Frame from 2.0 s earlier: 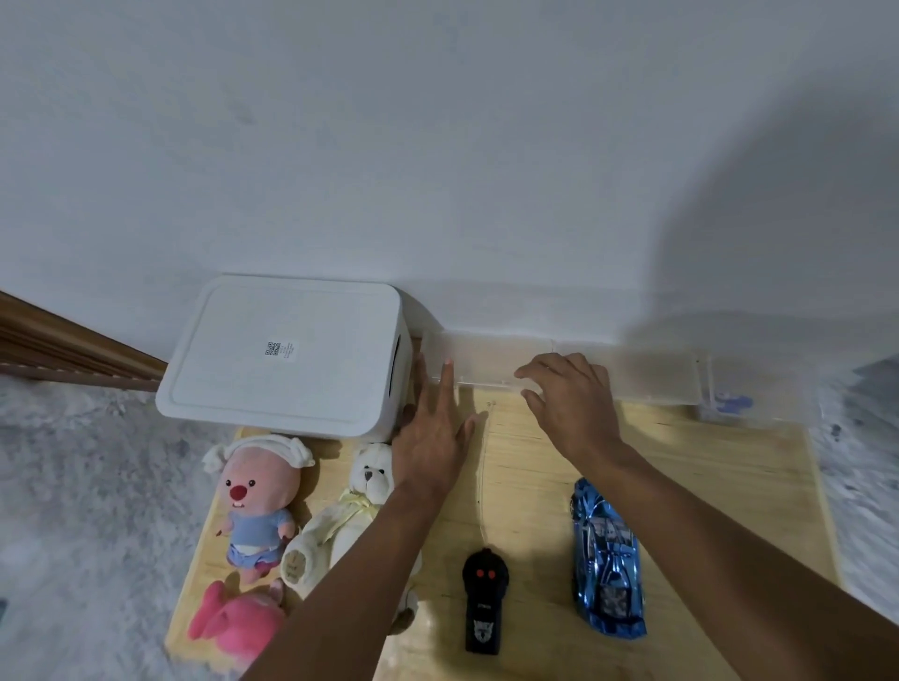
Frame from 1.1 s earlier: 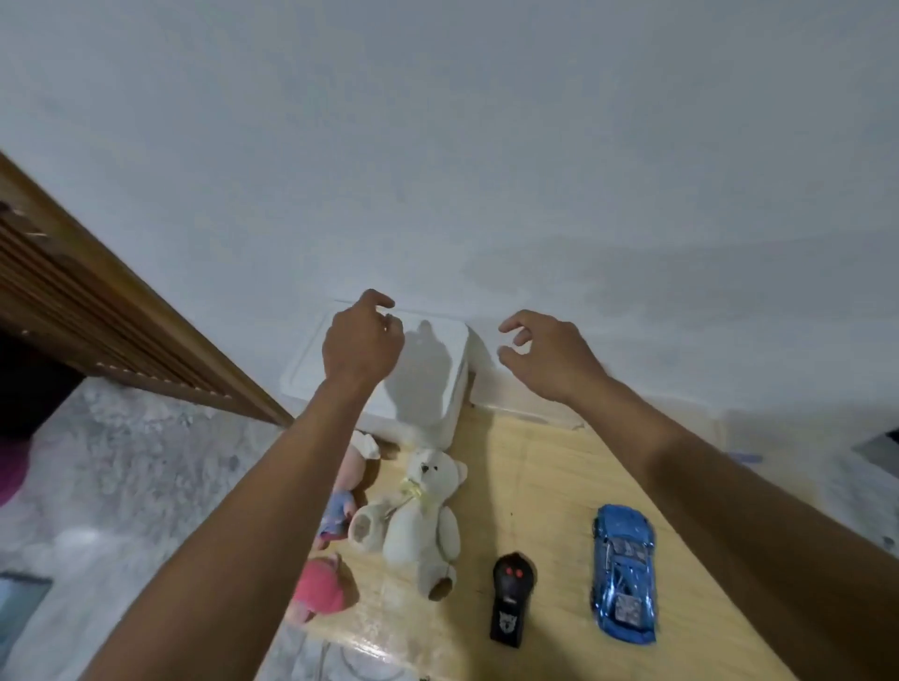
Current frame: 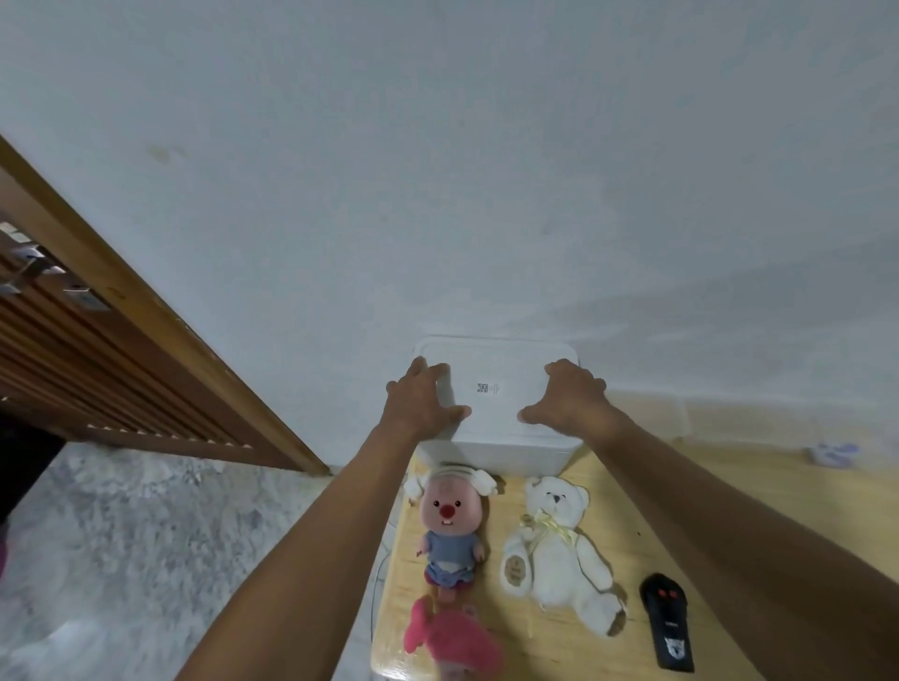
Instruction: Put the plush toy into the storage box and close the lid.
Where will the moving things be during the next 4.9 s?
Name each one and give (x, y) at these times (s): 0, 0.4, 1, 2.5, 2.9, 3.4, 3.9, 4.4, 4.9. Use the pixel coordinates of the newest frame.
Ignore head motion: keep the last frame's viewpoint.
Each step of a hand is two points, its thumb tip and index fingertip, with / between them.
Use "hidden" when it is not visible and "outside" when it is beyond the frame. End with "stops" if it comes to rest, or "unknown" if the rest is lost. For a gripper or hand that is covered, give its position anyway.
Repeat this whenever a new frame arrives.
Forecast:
white storage box lid: (493, 389) (513, 384) outside (898, 610) stops
pink plush doll in blue outfit: (451, 527) (451, 527) (451, 527) (460, 522) (452, 518) (409, 466) (464, 387) (455, 395) (455, 395)
white teddy bear: (558, 555) (558, 555) (558, 555) (548, 543) (539, 543) (502, 458) (504, 390) (512, 399) (512, 399)
small bright pink plush toy: (454, 640) (454, 640) (454, 640) (454, 640) (454, 640) (454, 640) (454, 640) (454, 640) (474, 644)
left hand: (469, 409)/(444, 373) (495, 411)/(470, 366) outside/(882, 510) (484, 529)/(457, 479) (467, 525)/(447, 481) (429, 476)/(396, 425) (472, 392)/(451, 355) (472, 401)/(465, 383) outside/(480, 609)
right hand: (519, 416)/(547, 378) (541, 414)/(556, 365) outside (529, 548)/(543, 489) (530, 553)/(541, 495) (494, 482)/(510, 408) (508, 399)/(499, 356) (553, 405)/(545, 387) (649, 617)/(680, 582)

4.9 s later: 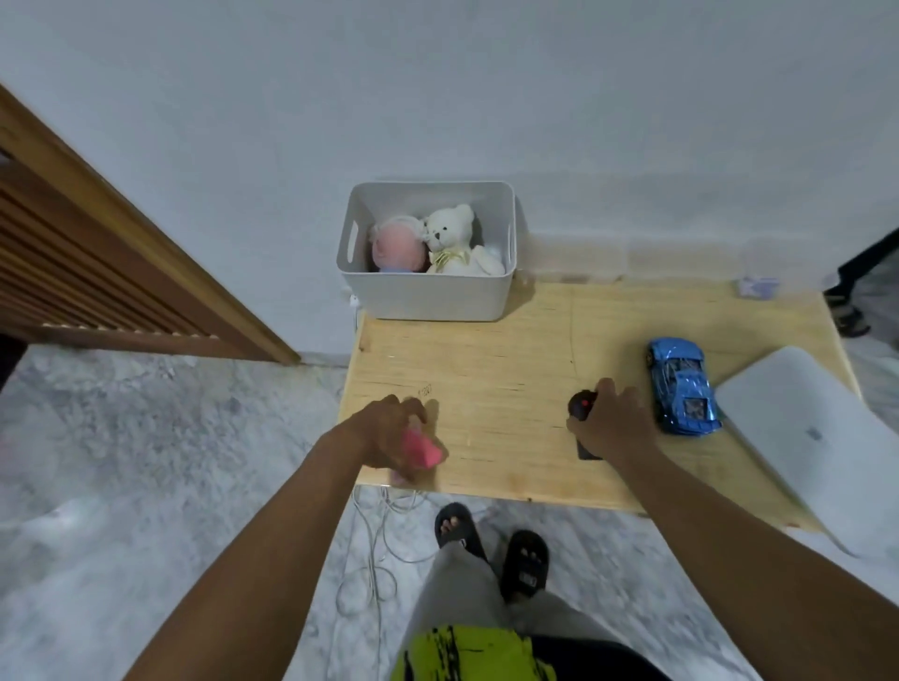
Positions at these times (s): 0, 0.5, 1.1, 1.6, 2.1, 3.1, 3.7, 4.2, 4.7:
white storage box lid: (818, 442) (818, 442) (818, 442) (818, 442) (785, 445) (704, 286) (449, 240) (441, 250) (444, 256)
small bright pink plush toy: (417, 449) (425, 280) (407, 246) (427, 265) (427, 265) (427, 265) hidden hidden hidden
black remote control: (586, 423) (550, 247) (457, 255) (478, 265) (478, 265) (478, 265) hidden hidden hidden
left hand: (412, 480)/(423, 425) (435, 309)/(422, 260) (405, 269)/(402, 233) (492, 203)/(496, 184) (814, 386)/(815, 342) (712, 291)/(689, 227) (417, 253)/(389, 204) (397, 247)/(369, 204) (386, 216)/(363, 185)
right hand: (572, 422)/(602, 395) (539, 268)/(555, 219) (460, 257)/(461, 243) (590, 216)/(591, 212) (879, 445)/outside (770, 323)/(812, 278) (459, 252)/(476, 213) (445, 250)/(465, 209) (450, 227)/(480, 197)

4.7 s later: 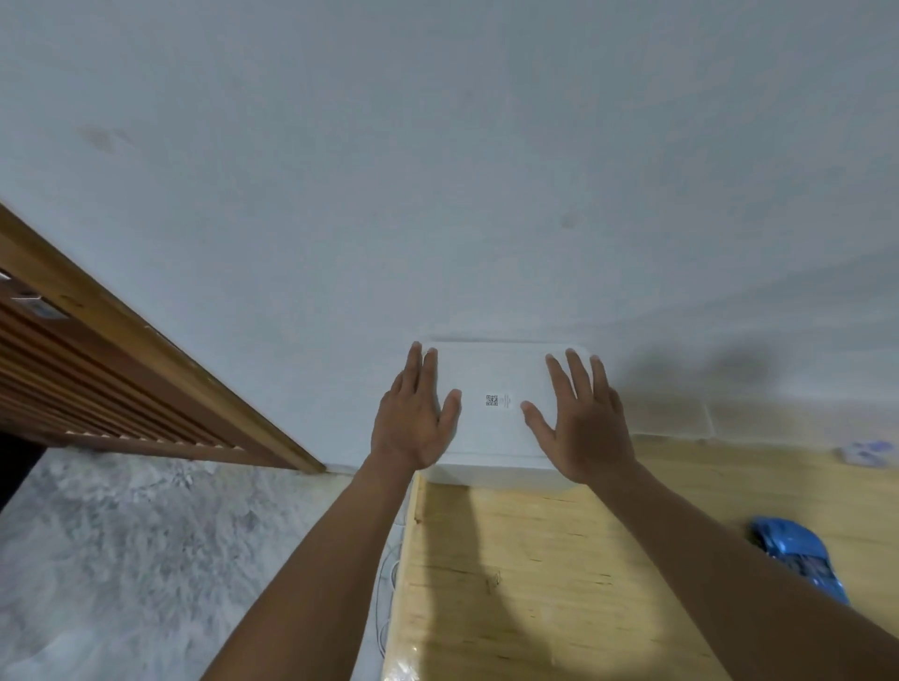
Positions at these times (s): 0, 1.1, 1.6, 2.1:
left hand: (455, 389)/(427, 351) (413, 383)/(403, 382) (422, 383)/(416, 360) (445, 386)/(421, 351)
right hand: (527, 406)/(553, 366) (584, 392)/(600, 374) (574, 399)/(581, 369) (548, 401)/(573, 359)

